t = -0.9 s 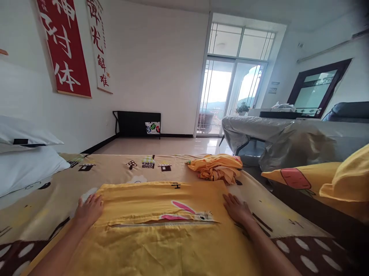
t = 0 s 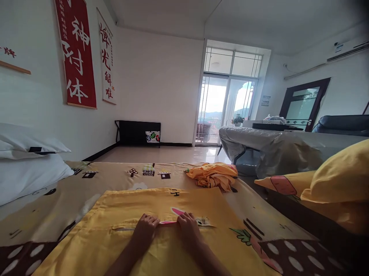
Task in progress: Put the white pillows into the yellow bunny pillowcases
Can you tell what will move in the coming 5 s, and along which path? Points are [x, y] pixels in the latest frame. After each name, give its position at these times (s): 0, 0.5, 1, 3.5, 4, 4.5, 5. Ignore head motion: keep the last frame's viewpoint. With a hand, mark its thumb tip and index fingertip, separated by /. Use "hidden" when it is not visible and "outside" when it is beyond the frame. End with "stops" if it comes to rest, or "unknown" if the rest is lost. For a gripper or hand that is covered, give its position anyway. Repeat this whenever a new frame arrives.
yellow bunny pillowcase: [164, 239] [163, 240] [164, 239] hidden [159, 262] [160, 259] [162, 248]
left hand: [154, 226]/[159, 226] [145, 226]/[151, 216] [132, 222]/[139, 219] unknown
right hand: [179, 221]/[177, 225] [192, 221]/[187, 221] [200, 220]/[198, 224] unknown

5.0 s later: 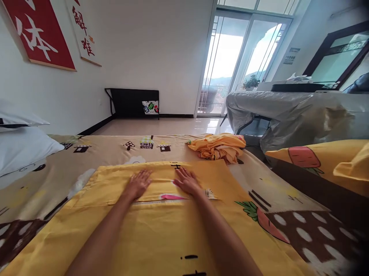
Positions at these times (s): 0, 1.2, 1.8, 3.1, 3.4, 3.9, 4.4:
yellow bunny pillowcase: [161, 221] [166, 220] [160, 222] [152, 227] [152, 227] [152, 227] [161, 230]
left hand: [148, 180]/[151, 172] [170, 182]/[171, 172] [104, 183]/[103, 175] [119, 176]/[128, 169] [166, 191]/[168, 183] [168, 199]/[168, 183] [168, 189]/[163, 172]
right hand: [173, 181]/[175, 171] [173, 181]/[173, 172] [217, 179]/[218, 172] [198, 180]/[194, 177] [151, 233]/[153, 207] [156, 235]/[154, 216] [155, 264]/[161, 249]

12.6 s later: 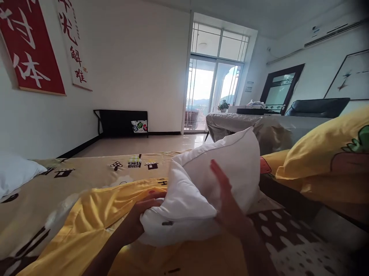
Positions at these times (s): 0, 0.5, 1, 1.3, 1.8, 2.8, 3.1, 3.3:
white pillow: [205, 188] [232, 194] [226, 183] [212, 180] [196, 178] [194, 177] stops
left hand: [164, 217]/[169, 215] [175, 230]/[173, 206] [139, 198]/[139, 198] [129, 195]/[130, 191] [166, 220]/[166, 207] [144, 217]/[152, 205] [142, 206]/[147, 202] [151, 208]/[157, 212]
right hand: [210, 198]/[211, 171] [220, 197]/[221, 193] [168, 215]/[163, 216] [166, 226]/[157, 209] [172, 222]/[160, 203] [178, 207]/[169, 196] [178, 211]/[170, 200] [186, 204]/[181, 189]

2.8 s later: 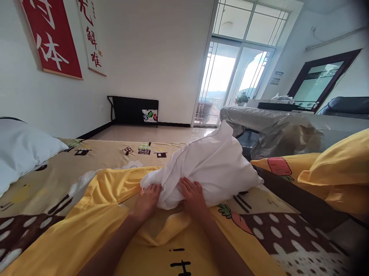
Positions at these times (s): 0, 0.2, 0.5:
left hand: [153, 199]/[160, 189] [151, 188]/[156, 186] [161, 191]/[167, 196]
right hand: [186, 195]/[177, 184] [185, 199]/[178, 187] [194, 193]/[190, 179]

